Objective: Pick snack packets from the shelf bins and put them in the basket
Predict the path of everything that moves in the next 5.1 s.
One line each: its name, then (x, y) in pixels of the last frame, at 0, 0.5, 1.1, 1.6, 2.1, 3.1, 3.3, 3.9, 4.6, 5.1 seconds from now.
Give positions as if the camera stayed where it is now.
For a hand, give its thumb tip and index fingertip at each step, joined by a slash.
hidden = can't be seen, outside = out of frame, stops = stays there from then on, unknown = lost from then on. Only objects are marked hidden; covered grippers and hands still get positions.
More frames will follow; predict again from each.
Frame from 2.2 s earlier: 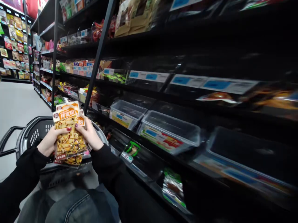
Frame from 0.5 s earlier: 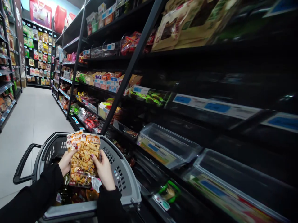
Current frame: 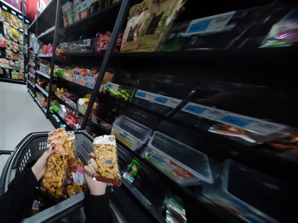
bunch of orange-labeled snack packets: (58, 163) (63, 162) (58, 158) (58, 158) (63, 153) (64, 155) (62, 155) (62, 158) (61, 159) (58, 156)
left hand: (57, 151)/(59, 147) (57, 151)/(61, 147) (55, 147)/(59, 144) (56, 146)/(57, 144) (53, 143)/(56, 142) (54, 144)/(59, 144) (58, 147)/(61, 145) (61, 148)/(62, 146) (60, 151)/(61, 148) (57, 147)/(57, 145)
right hand: (99, 157)/(97, 159) (74, 147)/(71, 141) (74, 146)/(70, 145) (64, 163)/(71, 158) (82, 152)/(81, 153) (78, 142)/(71, 143) (72, 148)/(70, 144) (68, 152)/(70, 142) (66, 153)/(72, 151) (64, 154)/(68, 150)

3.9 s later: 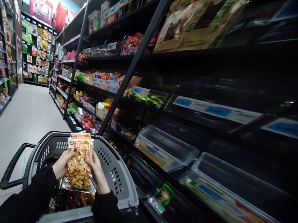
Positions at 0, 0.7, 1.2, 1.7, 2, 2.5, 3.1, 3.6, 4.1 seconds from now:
bunch of orange-labeled snack packets: (79, 162) (78, 162) (75, 159) (75, 163) (75, 161) (75, 155) (82, 155) (79, 154) (77, 157)
left hand: (78, 151)/(80, 149) (78, 153)/(78, 150) (75, 149)/(74, 147) (71, 147)/(73, 146) (70, 146)/(72, 146) (71, 146)/(74, 146) (69, 150)/(78, 148) (72, 148)/(72, 147) (74, 151)/(73, 148)
right hand: (86, 157)/(88, 146) (83, 157)/(90, 156) (81, 157)/(86, 154) (92, 155)/(93, 157) (85, 157)/(87, 160) (122, 164)/(126, 165) unknown

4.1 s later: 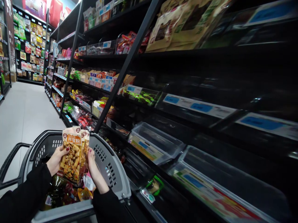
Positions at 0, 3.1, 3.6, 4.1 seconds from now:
right hand: (91, 149)/(85, 147) (78, 153)/(84, 144) (85, 151)/(89, 147) (105, 152)/(111, 146)

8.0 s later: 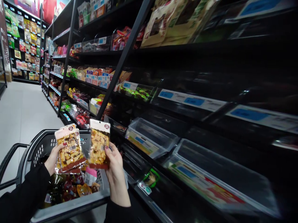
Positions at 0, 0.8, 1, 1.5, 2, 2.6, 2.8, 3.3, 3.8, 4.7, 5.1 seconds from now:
bunch of orange-labeled snack packets: (70, 149) (69, 148) (70, 146) (71, 152) (70, 153) (71, 155) (71, 153) (74, 151) (72, 151) (68, 147) (74, 151)
left hand: (67, 145)/(68, 142) (67, 146)/(67, 143) (67, 146)/(66, 143) (67, 146)/(67, 142) (66, 148)/(71, 144) (68, 149)/(76, 149) (70, 149)/(72, 142) (70, 147)/(69, 140) stops
right hand: (105, 147)/(107, 144) (80, 156)/(76, 147) (63, 159)/(66, 150) (74, 154)/(82, 145) (108, 142)/(112, 144) (89, 142)/(85, 143) (79, 150)/(85, 151) (93, 147)/(95, 149) (85, 146)/(86, 152) (74, 154)/(74, 145) (88, 148)/(94, 150)

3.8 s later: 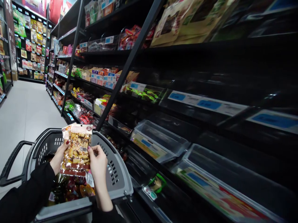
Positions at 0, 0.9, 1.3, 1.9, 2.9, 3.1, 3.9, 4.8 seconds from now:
bunch of orange-labeled snack packets: (77, 151) (73, 147) (78, 151) (74, 152) (75, 159) (75, 155) stops
left hand: (71, 142)/(74, 141) (71, 145)/(70, 141) (73, 147)/(72, 142) (72, 147)/(72, 142) (72, 153)/(78, 146) (75, 150)/(74, 143) (73, 145)/(71, 141) (71, 145)/(70, 142)
right hand: (90, 147)/(90, 153) (78, 154)/(79, 145) (93, 149)/(99, 151) (128, 157)/(127, 155) (99, 143)/(96, 142) (82, 155)/(88, 154) (108, 149)/(110, 150) (79, 153)/(80, 151)

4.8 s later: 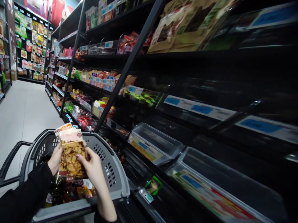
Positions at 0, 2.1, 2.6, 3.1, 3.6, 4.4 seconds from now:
bunch of orange-labeled snack packets: (73, 154) hidden (73, 155) (73, 152) (72, 153) (69, 148)
right hand: (78, 154)/(79, 152) (96, 148)/(93, 146) (82, 154)/(85, 153) (108, 154)/(107, 151) (107, 152)/(101, 151) (68, 154)/(81, 146)

